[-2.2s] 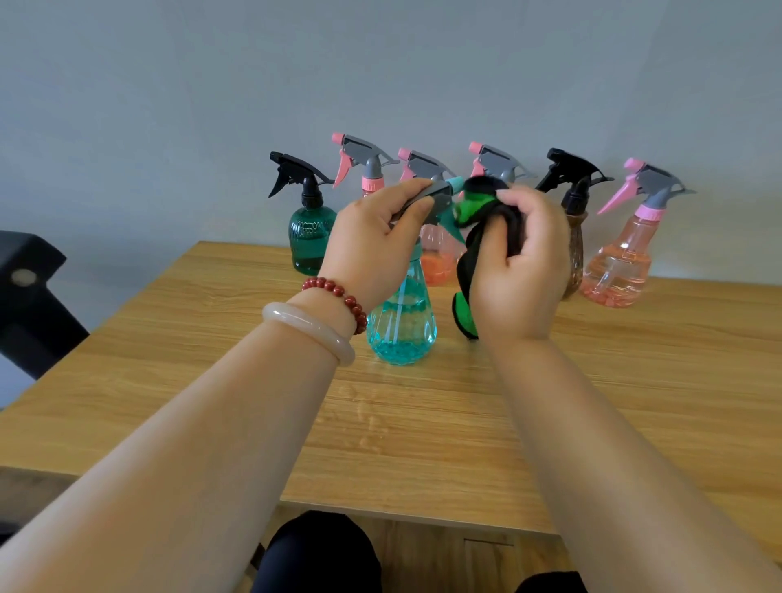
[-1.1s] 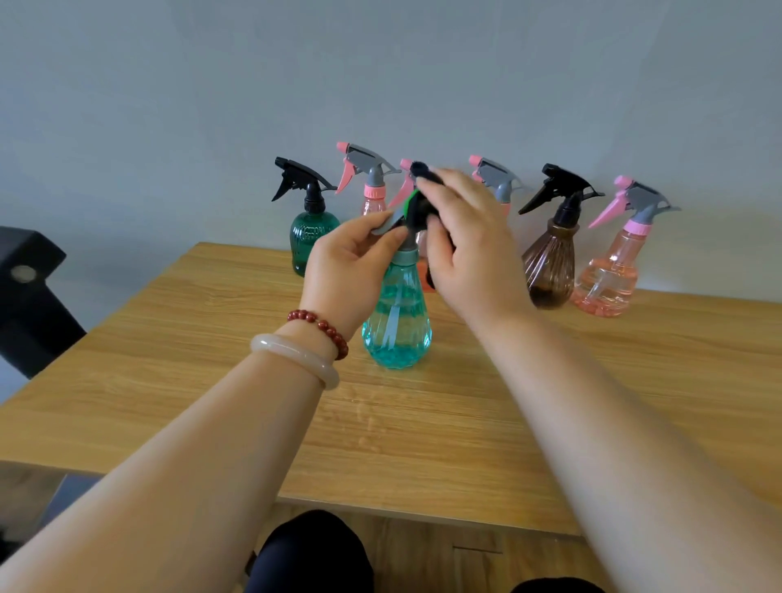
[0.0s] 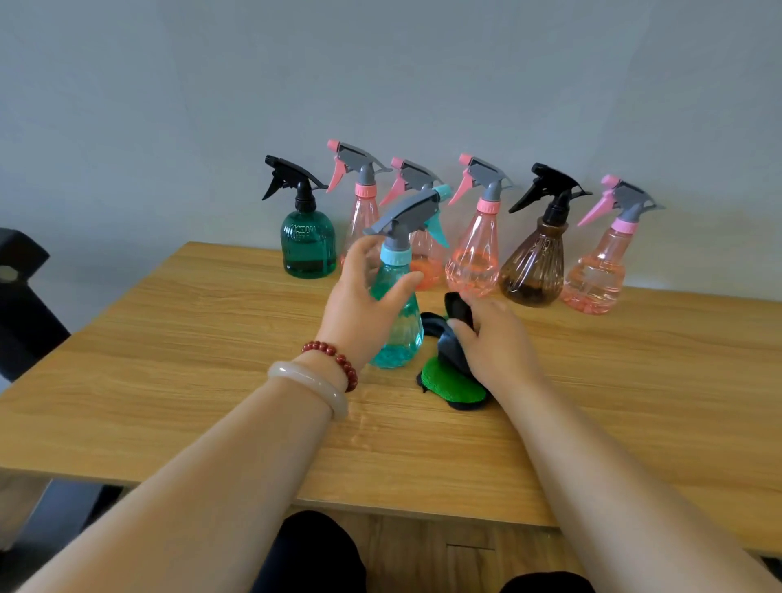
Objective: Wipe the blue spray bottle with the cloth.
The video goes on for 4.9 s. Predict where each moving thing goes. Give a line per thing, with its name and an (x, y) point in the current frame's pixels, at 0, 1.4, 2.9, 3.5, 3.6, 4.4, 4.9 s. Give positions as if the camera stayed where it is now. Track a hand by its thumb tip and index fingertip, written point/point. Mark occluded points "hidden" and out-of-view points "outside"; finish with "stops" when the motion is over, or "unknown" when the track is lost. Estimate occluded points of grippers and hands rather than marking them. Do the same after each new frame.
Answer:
teal-blue spray bottle with gray head: (395, 291) (381, 280) stops
green and black cloth: (451, 359) (450, 372) (470, 330) (437, 361) (432, 365) (419, 371) (436, 163)
left hand: (418, 268)/(388, 237) (404, 260)/(384, 241) (403, 262)/(385, 245) (403, 260)/(387, 244) (403, 259)/(384, 244) (407, 260)/(383, 244) (396, 264)/(391, 252)
right hand: (450, 316)/(459, 283) (459, 351)/(441, 356) (481, 343)/(472, 310) (424, 400)/(430, 371) (421, 401)/(424, 371) (404, 396)/(408, 374) (416, 181)/(429, 135)

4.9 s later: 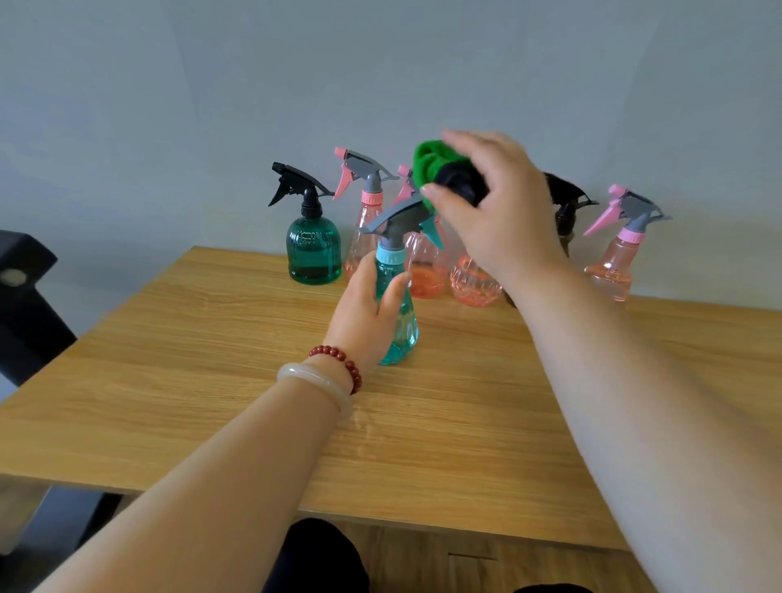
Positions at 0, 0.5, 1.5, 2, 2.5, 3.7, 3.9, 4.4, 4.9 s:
green and black cloth: (447, 172) (396, 212) (395, 215) (405, 206) (431, 199) (443, 284) (428, 260) (421, 296) (418, 279)
left hand: (405, 272)/(400, 260) (403, 273)/(398, 274) (401, 271)/(400, 256) (401, 271)/(397, 255) (402, 271)/(398, 256) (400, 275)/(399, 255) (399, 275)/(390, 253) (393, 280)/(379, 261) (391, 279)/(378, 262)
right hand: (427, 190)/(440, 145) (392, 215)/(375, 198) (388, 219)/(372, 202) (398, 210)/(383, 192) (421, 204)/(410, 182) (434, 284)/(438, 267) (415, 249)/(421, 233) (409, 281)/(410, 265) (413, 258)/(416, 241)

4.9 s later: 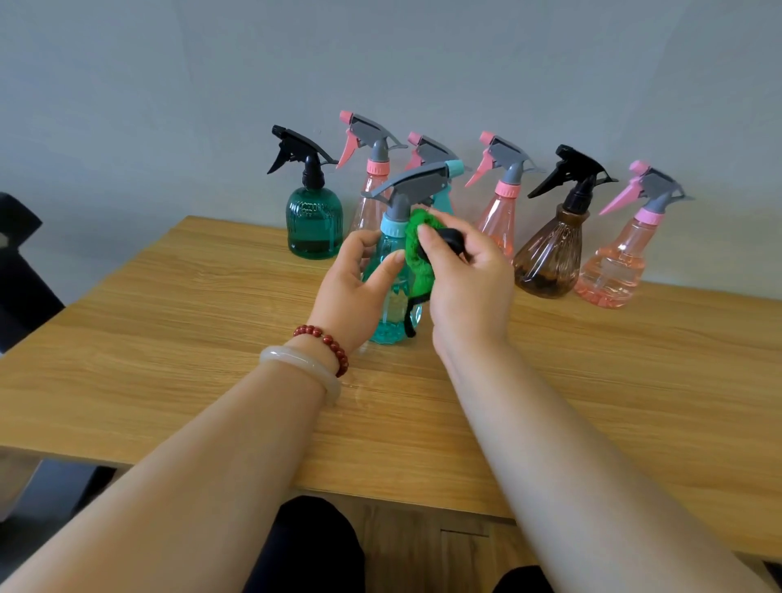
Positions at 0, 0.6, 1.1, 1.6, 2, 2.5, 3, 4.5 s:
green and black cloth: (426, 253) (428, 263) (424, 239) (410, 246) (418, 236) (413, 237) (421, 268) (420, 253)
left hand: (397, 253)/(384, 234) (401, 253)/(386, 236) (389, 260)/(379, 226) (395, 267)/(382, 233) (405, 278)/(388, 239) (407, 282)/(387, 240) (396, 285)/(392, 237) (401, 291)/(391, 239)
right hand: (422, 230)/(426, 211) (422, 238)/(428, 220) (418, 232)/(423, 209) (415, 243)/(412, 218) (422, 232)/(418, 213) (412, 241)/(410, 225) (419, 269)/(415, 256) (417, 256)/(418, 247)

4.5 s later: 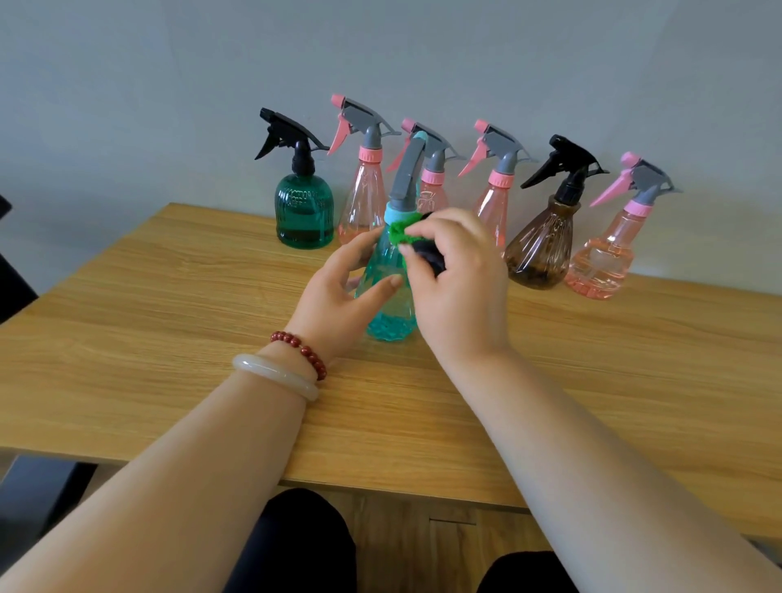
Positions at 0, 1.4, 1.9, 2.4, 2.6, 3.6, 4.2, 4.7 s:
green and black cloth: (417, 241) (421, 237) (405, 250) (439, 240) (422, 261) (436, 252) (440, 240) (443, 266)
left hand: (396, 279)/(386, 227) (401, 284)/(381, 233) (402, 287)/(389, 234) (405, 293)/(396, 243) (402, 295)/(395, 245) (399, 293)/(393, 235) (398, 289)/(387, 234) (407, 264)/(404, 225)
right hand: (414, 243)/(414, 234) (419, 235)/(423, 224) (407, 252)/(407, 239) (436, 238)/(435, 220) (420, 272)/(419, 247) (431, 251)/(433, 237) (432, 238)/(434, 229) (432, 247)/(434, 234)

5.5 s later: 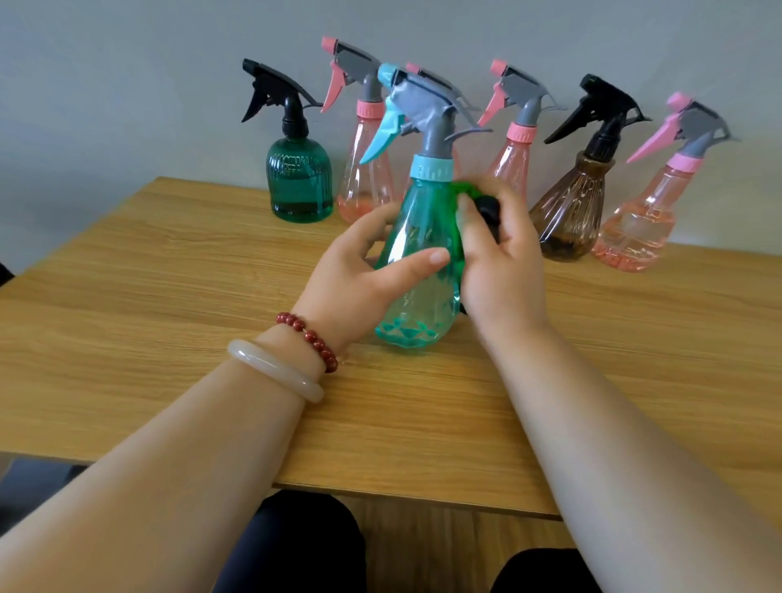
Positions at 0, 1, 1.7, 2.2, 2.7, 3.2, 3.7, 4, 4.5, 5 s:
teal-blue spray bottle with gray head: (423, 232) (412, 247) (395, 218) (414, 236) (365, 202) (422, 226) (418, 221) (385, 198) (384, 196) (387, 171)
green and black cloth: (473, 220) (454, 223) (446, 222) (456, 221) (436, 240) (457, 213) (454, 207) (434, 229) stops
left hand: (442, 254)/(432, 213) (397, 208)/(426, 209) (409, 217)/(409, 205) (427, 240)/(428, 216) (350, 176)/(385, 186) (456, 250)/(440, 207) (414, 240)/(423, 224) (379, 202)/(399, 203) (379, 197)/(402, 197) (382, 185)/(382, 195)
right hand: (459, 200)/(451, 186) (438, 216)/(435, 190) (435, 224)/(427, 192) (443, 215)/(440, 181) (422, 215)/(410, 185) (444, 206)/(444, 170) (443, 209)/(451, 146) (427, 227)/(424, 161) (428, 228)/(422, 164) (415, 232)/(411, 175)

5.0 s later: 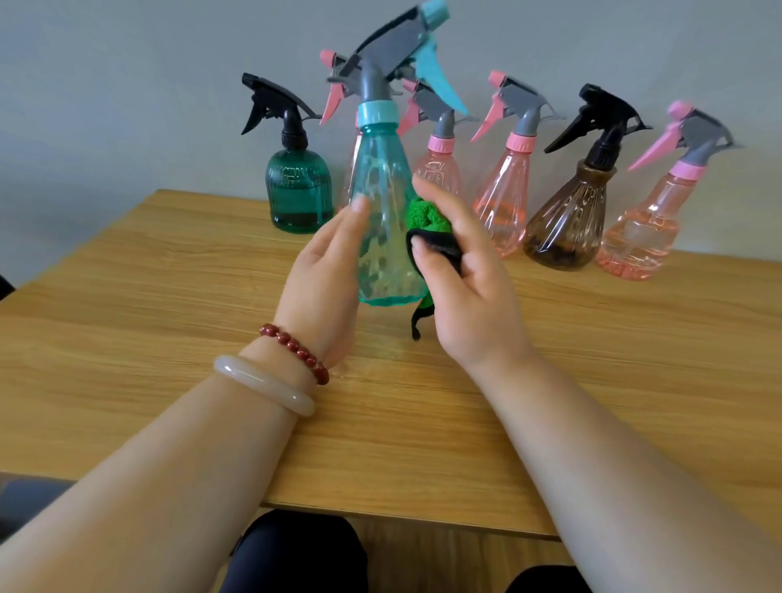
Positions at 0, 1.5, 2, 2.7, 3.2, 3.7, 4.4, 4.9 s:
teal-blue spray bottle with gray head: (385, 183) (358, 184) (432, 216) (450, 239) (362, 172) (377, 180) (370, 189) (408, 196)
green and black cloth: (430, 245) (414, 254) (468, 222) (491, 225) (416, 239) (425, 231) (426, 241) (453, 226)
left hand: (380, 198)/(381, 206) (333, 197)/(375, 199) (440, 270)/(437, 247) (439, 270)/(450, 274) (340, 204)/(369, 203) (389, 218)/(400, 209) (361, 203)/(395, 203) (392, 221)/(419, 216)
right hand: (414, 244)/(409, 187) (398, 257)/(384, 198) (455, 228)/(459, 164) (473, 221)/(477, 159) (399, 249)/(391, 189) (411, 243)/(403, 183) (413, 252)/(401, 188) (439, 233)/(436, 177)

